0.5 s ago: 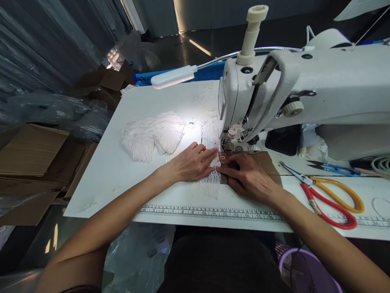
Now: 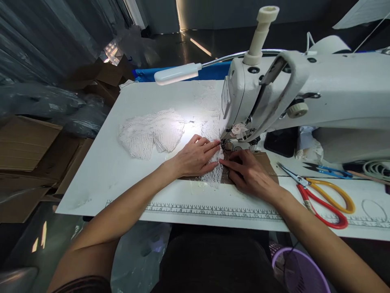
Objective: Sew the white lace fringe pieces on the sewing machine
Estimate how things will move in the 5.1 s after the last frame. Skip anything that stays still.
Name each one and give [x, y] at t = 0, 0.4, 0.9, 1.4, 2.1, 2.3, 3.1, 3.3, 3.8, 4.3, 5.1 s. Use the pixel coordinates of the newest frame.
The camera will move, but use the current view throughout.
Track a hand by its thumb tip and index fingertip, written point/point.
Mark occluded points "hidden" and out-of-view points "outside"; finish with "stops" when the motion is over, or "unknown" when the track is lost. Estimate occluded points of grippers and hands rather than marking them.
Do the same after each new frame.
white lace fringe piece: [211, 169] [213, 166] [214, 165] [215, 164] [215, 158] [215, 154] [214, 151] stops
left hand: [218, 165]/[222, 150] [219, 165]/[222, 149] [219, 164]/[220, 150] [219, 165]/[222, 154] [220, 159]/[220, 146] [216, 145]/[217, 136] [217, 167]/[213, 168] [218, 167]/[216, 164] [217, 165]/[218, 166] [218, 168]/[217, 169] [217, 175]/[219, 172]
right hand: [231, 172]/[217, 162] [230, 171]/[219, 164] [230, 171]/[219, 163] [229, 171]/[220, 161] [230, 164]/[222, 153] [237, 166]/[229, 152] [232, 176]/[227, 166] [224, 173]/[224, 169] [229, 175]/[215, 169] [235, 164]/[224, 163] [234, 164]/[221, 159]

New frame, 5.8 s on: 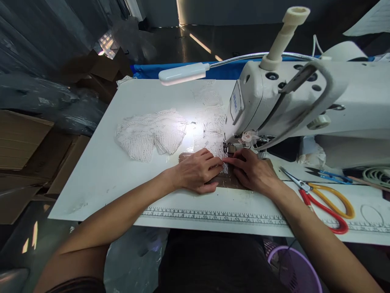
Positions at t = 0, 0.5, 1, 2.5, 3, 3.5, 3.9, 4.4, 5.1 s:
white lace fringe piece: [216, 150] [215, 143] [214, 137] [213, 131] stops
white lace fringe piece: hidden hidden hidden hidden hidden [159, 156] [213, 206] [235, 174] [214, 176]
left hand: [218, 182]/[222, 171] [220, 178]/[222, 164] [222, 175]/[224, 157] [217, 159]/[218, 134] [127, 132]/[130, 129] [174, 164]/[173, 162] [216, 183]/[214, 167] [219, 182]/[224, 172] [215, 171]/[208, 151]

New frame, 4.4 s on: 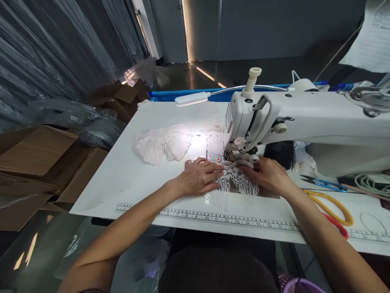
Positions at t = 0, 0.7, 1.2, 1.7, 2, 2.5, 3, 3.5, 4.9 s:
white lace fringe piece: [235, 178] [216, 180] [215, 178] [215, 177] [213, 177] [214, 177] [215, 182] [217, 177] [218, 170]
left hand: [220, 185]/[225, 176] [216, 174]/[211, 158] [216, 173]/[208, 157] [214, 171]/[207, 157] [213, 171]/[206, 157] [212, 173]/[208, 157] [222, 178]/[224, 172] [222, 172]/[223, 163] [223, 173]/[225, 166]
right hand: [242, 167]/[246, 169] [231, 179]/[222, 170] [234, 179]/[223, 171] [237, 179]/[226, 172] [235, 186]/[223, 182] [234, 188]/[222, 182] [234, 187]/[222, 182] [233, 183]/[223, 175] [233, 179]/[224, 170]

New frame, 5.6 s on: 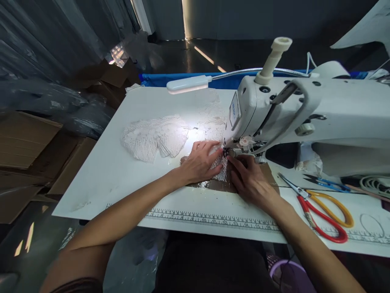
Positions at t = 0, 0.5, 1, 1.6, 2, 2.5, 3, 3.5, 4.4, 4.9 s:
white lace fringe piece: [218, 161] [217, 162] [217, 163] [220, 159] [219, 159] [219, 159] [219, 161] [218, 155] [215, 147] [214, 141]
left hand: [222, 163]/[223, 151] [218, 157]/[219, 155] [221, 174]/[219, 175] [222, 173]/[222, 174] [221, 176]/[221, 177] [221, 177]/[220, 178] [219, 178]/[220, 180] [220, 185]/[219, 179] [220, 178]/[223, 167] [221, 173]/[224, 163]
right hand: [235, 173]/[228, 158] [261, 192]/[253, 176] [241, 185]/[233, 173] [230, 183]/[222, 176] [238, 173]/[228, 169] [235, 173]/[225, 164] [236, 174]/[224, 165] [234, 175]/[223, 167] [233, 170]/[224, 161] [232, 171]/[224, 160]

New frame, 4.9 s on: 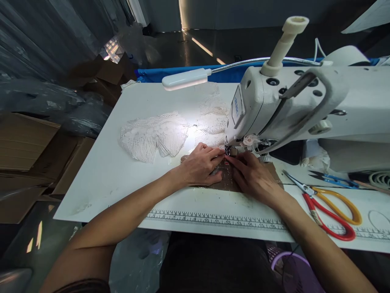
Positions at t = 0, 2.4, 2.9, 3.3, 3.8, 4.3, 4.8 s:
white lace fringe piece: hidden hidden hidden [155, 154] [217, 199] [233, 179] [242, 182]
left hand: [223, 172]/[225, 161] [128, 135]/[131, 132] [127, 135]/[132, 133] [150, 155]/[161, 151] [239, 221]/[259, 194] [213, 176]/[223, 162] [224, 207]/[225, 192]

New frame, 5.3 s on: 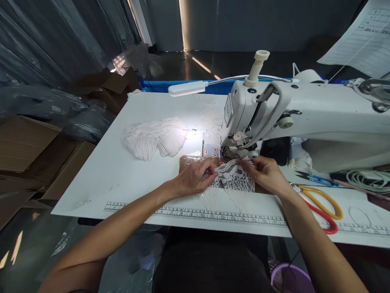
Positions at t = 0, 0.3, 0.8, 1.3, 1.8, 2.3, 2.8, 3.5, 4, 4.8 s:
white lace fringe piece: [232, 177] [227, 175] [221, 174] [207, 178] [208, 174] [208, 173] [208, 174] [210, 177] [208, 175] [207, 174]
left hand: [218, 176]/[213, 177] [205, 162]/[204, 154] [219, 184]/[218, 165] [208, 171]/[202, 155] [208, 170]/[200, 152] [208, 170]/[199, 151] [209, 170]/[199, 152] [215, 178]/[217, 170] [212, 169]/[213, 158] [207, 155]/[202, 155]
right hand: [241, 164]/[242, 170] [245, 161]/[247, 168] [226, 166]/[229, 168] [230, 172]/[221, 163] [229, 171]/[220, 160] [231, 173]/[221, 163] [230, 182]/[218, 177] stops

